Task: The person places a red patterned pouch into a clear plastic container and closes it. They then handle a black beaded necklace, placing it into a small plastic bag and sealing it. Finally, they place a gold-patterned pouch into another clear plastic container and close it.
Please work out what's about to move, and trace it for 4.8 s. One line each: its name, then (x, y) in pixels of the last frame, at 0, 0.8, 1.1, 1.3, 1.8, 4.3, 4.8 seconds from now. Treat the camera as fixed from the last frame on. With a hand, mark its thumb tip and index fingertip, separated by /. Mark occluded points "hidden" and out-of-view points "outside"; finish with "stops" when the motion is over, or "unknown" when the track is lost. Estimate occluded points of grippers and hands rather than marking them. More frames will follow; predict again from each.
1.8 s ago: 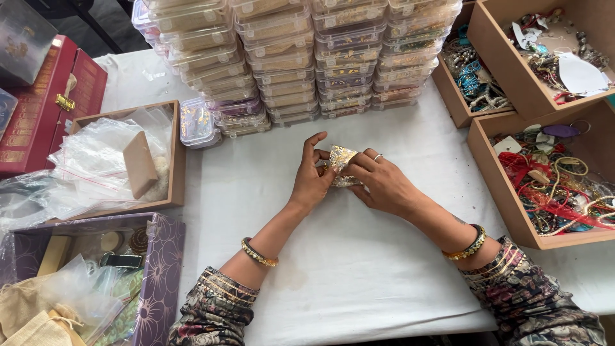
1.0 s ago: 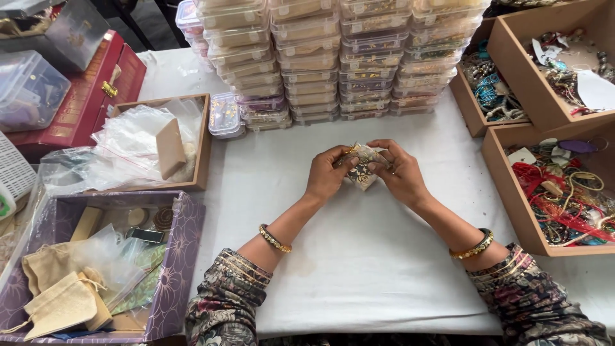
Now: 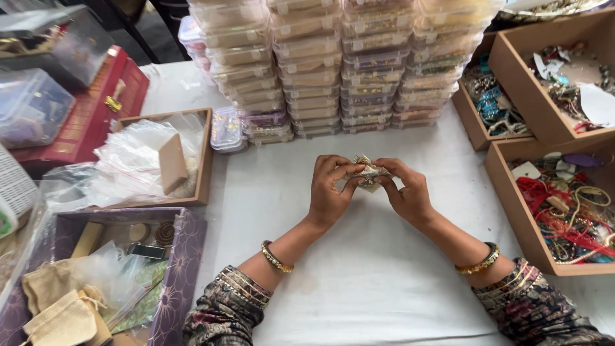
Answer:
left hand: (363, 180)/(364, 164) (357, 182)/(360, 176) (360, 184)/(365, 173) (358, 186)/(366, 175) (363, 183)/(362, 174) outside outside
right hand: (377, 177)/(376, 162) (367, 188)/(367, 156) (369, 189)/(371, 154) (368, 189)/(369, 159) (372, 185)/(372, 163) unknown

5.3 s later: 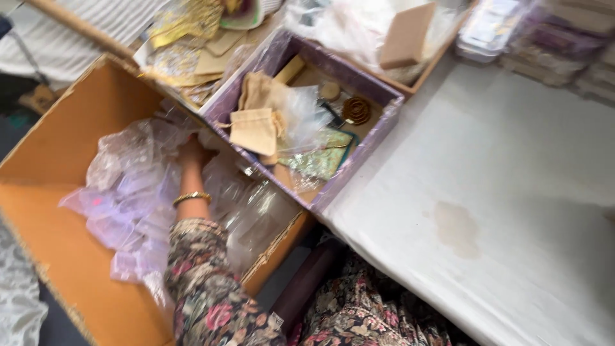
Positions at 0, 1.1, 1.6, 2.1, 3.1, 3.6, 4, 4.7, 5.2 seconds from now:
small clear pouch with gold-patterned jewelry: hidden outside outside outside outside (606, 241) (567, 235) (566, 229) (567, 229)
clear plastic container with red sticker: hidden (613, 213) outside (606, 219) outside (591, 224) (603, 234) stops
left hand: (222, 154)/(200, 136) (565, 170)/outside (610, 253)/outside (572, 236)/outside outside outside outside outside outside

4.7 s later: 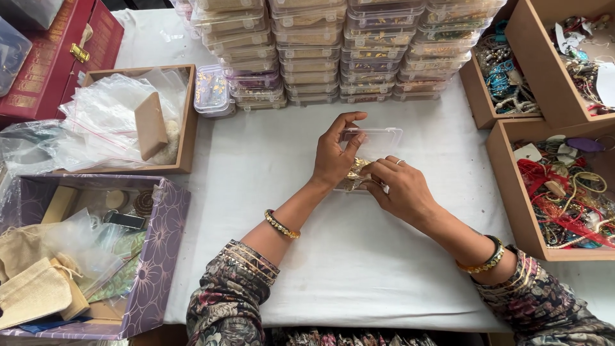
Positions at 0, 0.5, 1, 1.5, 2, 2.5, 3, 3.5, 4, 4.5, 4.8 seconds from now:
small clear pouch with gold-patterned jewelry: (359, 173) (358, 173) (359, 173) (373, 169) (370, 171) (370, 171) (365, 177) (184, 80) hidden hidden hidden
clear plastic container with red sticker: (368, 165) (367, 167) (368, 168) (374, 169) (374, 171) (367, 172) (364, 178) (184, 81) (205, 80) stops
left hand: (365, 135)/(365, 116) (365, 137)/(365, 120) (368, 142)/(371, 129) (365, 171)/(375, 154) (354, 195)/(366, 178) (347, 191)/(363, 179) (353, 197)/(365, 152) (209, 91)/(176, 79) (205, 85)/(189, 75) (384, 192)/(394, 158) (389, 198)/(399, 164)
right hand: (365, 184)/(364, 178) (356, 206)/(361, 187) (368, 190)/(361, 180) (381, 201)/(368, 175) (366, 227)/(359, 224) (373, 198)/(373, 155) (372, 201)/(368, 152) (369, 188)/(367, 151) (370, 190)/(367, 163) (421, 185)/(422, 167) (595, 194)/(596, 179)

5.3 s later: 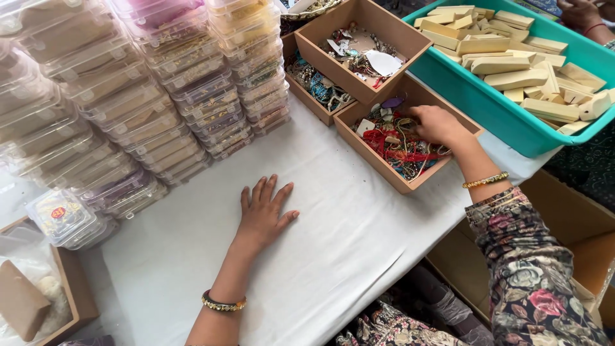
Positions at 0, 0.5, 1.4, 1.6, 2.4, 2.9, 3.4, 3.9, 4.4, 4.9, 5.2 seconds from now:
gold cord necklace with pendant: (400, 136) (388, 103) (246, 176) (254, 177) (249, 179) (251, 176) (250, 178) (247, 184) (237, 179) (230, 192) (228, 196)
left hand: (298, 213)/(290, 185) (295, 205)/(292, 182) (257, 181)/(259, 189) (251, 176)/(255, 179) (487, 334)/(471, 325) (465, 286)/(450, 263) (417, 314)/(403, 295) (393, 307)/(400, 306) (246, 178)/(249, 165) (236, 183)/(242, 179) (224, 195)/(229, 189)
right hand: (417, 127)/(407, 114) (393, 85)/(392, 76) (272, 167)/(256, 163) (266, 181)/(255, 180) (264, 162)/(264, 163) (266, 155)/(266, 158) (265, 156)/(265, 161) (262, 163)/(262, 166) (233, 192)/(226, 187) outside outside/(267, 338)

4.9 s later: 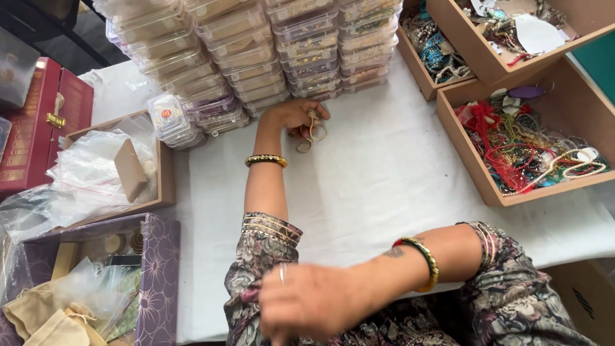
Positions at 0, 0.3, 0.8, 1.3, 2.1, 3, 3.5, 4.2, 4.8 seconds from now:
gold cord necklace with pendant: (312, 130) (309, 133) (308, 131) (307, 131) (310, 131) (344, 134) (339, 131) (348, 143) (318, 127)
left hand: (320, 124)/(326, 121) (306, 130)/(312, 127) (299, 127)/(305, 123) (298, 128)/(306, 125) (291, 121)/(299, 117) (337, 139)/(345, 123) (336, 129)/(335, 127) (336, 140)/(344, 129) (312, 125)/(319, 121)
right hand: (274, 340)/(278, 316) (304, 288)/(307, 264) (299, 264)/(308, 255) (267, 260)/(272, 237) (347, 311)/(339, 301) (351, 132)/(344, 125) (344, 143)/(344, 129) (351, 121)/(349, 117) (345, 142)/(341, 138)

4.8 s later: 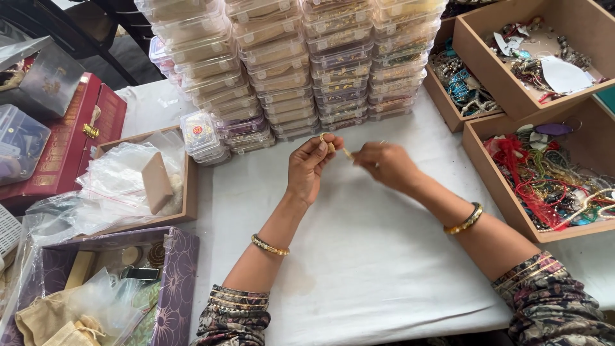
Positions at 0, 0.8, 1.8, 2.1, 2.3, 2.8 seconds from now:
gold cord necklace with pendant: (333, 147) (346, 153) (351, 168) (348, 174) (347, 176) (349, 168)
left hand: (328, 144)/(335, 141) (346, 156)/(354, 160) (345, 166)/(350, 163) (342, 162)/(341, 162) (339, 164)/(339, 162) (353, 175)/(353, 157)
right hand: (358, 162)/(354, 158) (355, 156)/(350, 152) (352, 147)/(335, 154) (348, 154)/(332, 159) (345, 155)/(331, 162) (350, 151)/(334, 156)

